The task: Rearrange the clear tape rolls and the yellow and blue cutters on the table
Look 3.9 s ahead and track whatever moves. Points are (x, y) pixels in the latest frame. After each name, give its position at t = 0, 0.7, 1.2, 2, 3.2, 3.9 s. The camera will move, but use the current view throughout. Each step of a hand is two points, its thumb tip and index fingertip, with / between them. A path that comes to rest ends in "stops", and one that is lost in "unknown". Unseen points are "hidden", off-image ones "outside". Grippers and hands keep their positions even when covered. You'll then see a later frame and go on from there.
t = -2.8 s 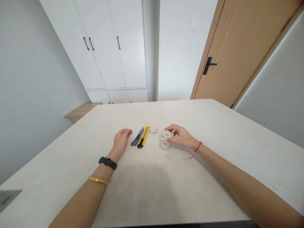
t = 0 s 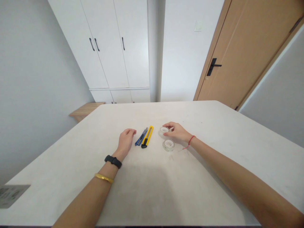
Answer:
clear tape roll: (169, 144) (169, 144) (169, 144) (168, 144) (179, 132) (186, 126)
small clear tape roll: (164, 131) (169, 142) (169, 142) (169, 141) (180, 129) (187, 124)
clear tape roll: (169, 148) (169, 148) (169, 148) (168, 148) (179, 134) (186, 128)
right hand: (164, 134)/(162, 128) (171, 148)/(166, 139) (170, 148)/(166, 139) (172, 150)/(166, 138) (179, 137)/(177, 129) (185, 130)/(185, 123)

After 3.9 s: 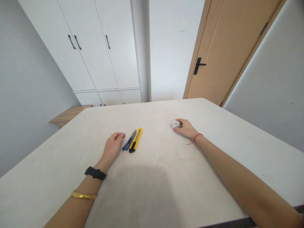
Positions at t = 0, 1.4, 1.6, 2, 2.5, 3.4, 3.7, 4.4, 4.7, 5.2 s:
clear tape roll: (176, 125) (171, 131) stops
small clear tape roll: (176, 123) (172, 129) stops
clear tape roll: (175, 127) (171, 133) stops
yellow cutter: (136, 140) (160, 152) (173, 160) (183, 155) stops
blue cutters: (129, 141) (140, 146) (143, 148) (164, 154) (175, 157) stops
right hand: (174, 129)/(174, 122) (163, 170)/(156, 160) (179, 181)/(170, 169) (192, 175)/(182, 164) stops

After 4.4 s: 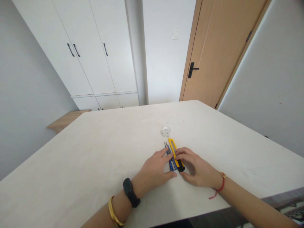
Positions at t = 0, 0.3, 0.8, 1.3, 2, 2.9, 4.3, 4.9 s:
left hand: (176, 175)/(175, 152) (176, 176)/(175, 153) (176, 176)/(175, 153) (177, 176)/(175, 153) (176, 175)/(175, 152) (174, 166)/(172, 151) (130, 144)/(131, 140) (129, 145)/(130, 140)
right hand: (183, 172)/(174, 161) (183, 172)/(174, 161) (183, 172)/(174, 161) (183, 172)/(174, 160) (184, 171)/(174, 159) (182, 169)/(175, 155) (165, 137)/(165, 128) (166, 135)/(166, 129)

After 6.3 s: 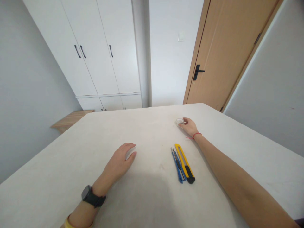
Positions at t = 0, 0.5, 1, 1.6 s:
right hand: (179, 124)/(182, 119) (179, 124)/(182, 119) (177, 142)/(176, 132) (181, 185)/(170, 166)

